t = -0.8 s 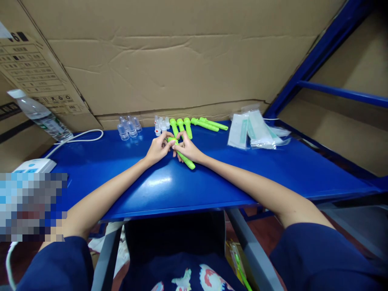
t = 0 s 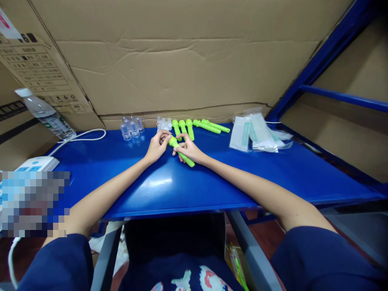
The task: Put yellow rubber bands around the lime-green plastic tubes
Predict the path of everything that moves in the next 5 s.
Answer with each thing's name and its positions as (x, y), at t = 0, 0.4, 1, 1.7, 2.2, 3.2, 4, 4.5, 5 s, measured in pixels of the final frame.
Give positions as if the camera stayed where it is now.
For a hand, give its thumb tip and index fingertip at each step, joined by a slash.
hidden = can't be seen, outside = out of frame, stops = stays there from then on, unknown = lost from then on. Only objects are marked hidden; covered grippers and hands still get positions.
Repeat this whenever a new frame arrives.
lime-green plastic tube: (182, 153) (182, 151) (179, 149) (196, 131) (196, 128) (200, 132) stops
lime-green plastic tube: (207, 127) (207, 127) (207, 127) (207, 127) (207, 127) (209, 127) (188, 121) (175, 134) (173, 138)
yellow rubber band: (173, 141) (176, 139) (181, 137) (198, 123) (194, 122) (198, 125) hidden hidden hidden
left hand: (171, 136)/(171, 135) (171, 137)/(169, 137) (175, 139)/(178, 137) (171, 140)/(175, 135) (171, 141)/(176, 136) (166, 138)/(171, 133) (161, 140)/(161, 141) (159, 131)/(159, 133) (159, 132)/(161, 130)
right hand: (173, 149)/(177, 139) (175, 146)/(180, 137) (175, 141)/(184, 135) (197, 133)/(199, 122) (197, 131)/(198, 127) (208, 127)/(212, 128) (194, 126)/(196, 122) (189, 133)/(185, 132) (182, 140)/(181, 136)

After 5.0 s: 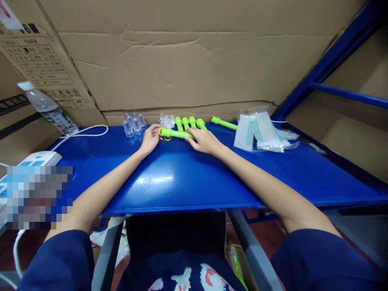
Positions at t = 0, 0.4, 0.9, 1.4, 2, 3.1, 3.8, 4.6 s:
lime-green plastic tube: (178, 134) (183, 141) (189, 147) stops
yellow rubber band: (161, 133) (168, 130) (174, 133) (175, 134) (176, 132) (178, 133) (180, 131) (181, 131)
left hand: (162, 129)/(164, 127) (171, 129)/(172, 129) (174, 135)/(173, 134) (175, 136)/(172, 137) (176, 131)/(172, 133) (180, 135)/(174, 134) (184, 140)/(182, 127) (179, 135)/(179, 130)
right hand: (186, 138)/(184, 133) (180, 144)/(177, 132) (177, 135)/(175, 131) (176, 138)/(173, 134) (177, 134)/(176, 129) (176, 136)/(179, 133) (178, 134)/(176, 127) (179, 133)/(180, 131)

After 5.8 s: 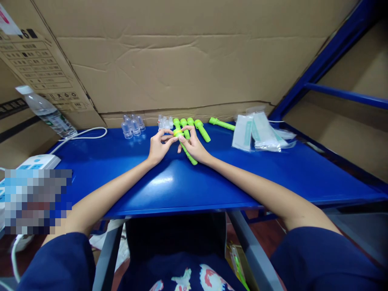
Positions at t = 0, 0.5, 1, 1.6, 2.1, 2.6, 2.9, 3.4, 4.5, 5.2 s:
right hand: (177, 136)/(182, 133) (177, 138)/(182, 134) (176, 138)/(180, 131) (174, 142)/(183, 134) (174, 141)/(184, 132) (174, 142)/(182, 132) (174, 141)/(180, 134) (175, 140)/(182, 133) (177, 138)/(185, 134) (183, 128)/(179, 140)

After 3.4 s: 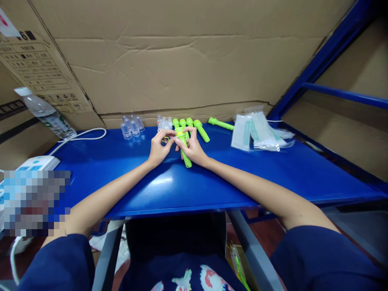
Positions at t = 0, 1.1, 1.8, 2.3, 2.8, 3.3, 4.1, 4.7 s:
lime-green plastic tube: (184, 149) (184, 149) (184, 148) (186, 152) (184, 149) (195, 116) (207, 126) (206, 128)
yellow rubber band: (180, 134) (179, 134) (179, 136) (181, 138) (178, 136) (189, 106) (203, 123) hidden
left hand: (176, 137)/(176, 135) (177, 137)/(174, 136) (177, 137)/(175, 136) (179, 139)/(180, 139) (178, 137)/(175, 132) (165, 128)/(162, 126) (165, 130)/(165, 130) (165, 136)/(166, 133)
right hand: (174, 140)/(181, 133) (176, 138)/(184, 135) (182, 128)/(178, 141) (181, 132)/(177, 143) (179, 129)/(171, 144) (196, 121)/(198, 115) (207, 128)/(210, 125) (215, 124)/(216, 123)

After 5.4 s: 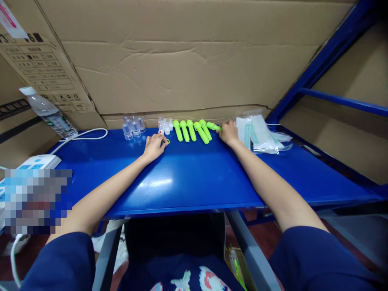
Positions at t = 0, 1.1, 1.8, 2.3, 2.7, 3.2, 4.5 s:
lime-green plastic tube: (221, 129) (181, 144) (181, 143) (182, 144) (186, 150) (189, 150) (191, 149)
yellow rubber band: (167, 141) (166, 133) (168, 133) (170, 133) (175, 134) (177, 135) (181, 135)
left hand: (166, 143)/(167, 145) (166, 131)/(168, 132) (167, 130)/(166, 134) (172, 133)/(166, 134) (176, 136)/(177, 132) (178, 140)/(178, 133) (178, 141)/(180, 133)
right hand: (217, 131)/(221, 128) (178, 146)/(180, 142) (178, 146)/(179, 142) (178, 147)/(179, 144) (176, 146)/(177, 131) (177, 148)/(174, 132) (175, 146)/(180, 135)

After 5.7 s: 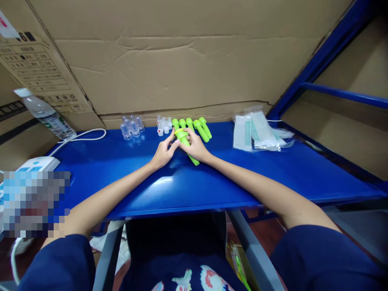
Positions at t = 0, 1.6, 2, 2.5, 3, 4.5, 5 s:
left hand: (181, 141)/(179, 128) (183, 143)/(180, 125) (184, 144)/(181, 127) (182, 143)/(182, 130) (181, 142)/(179, 132) (180, 142)/(176, 135) (180, 142)/(175, 137)
right hand: (174, 143)/(178, 133) (177, 138)/(182, 124) (177, 137)/(184, 124) (177, 137)/(184, 127) (177, 139)/(183, 128) (176, 142)/(182, 133) (176, 143)/(182, 134)

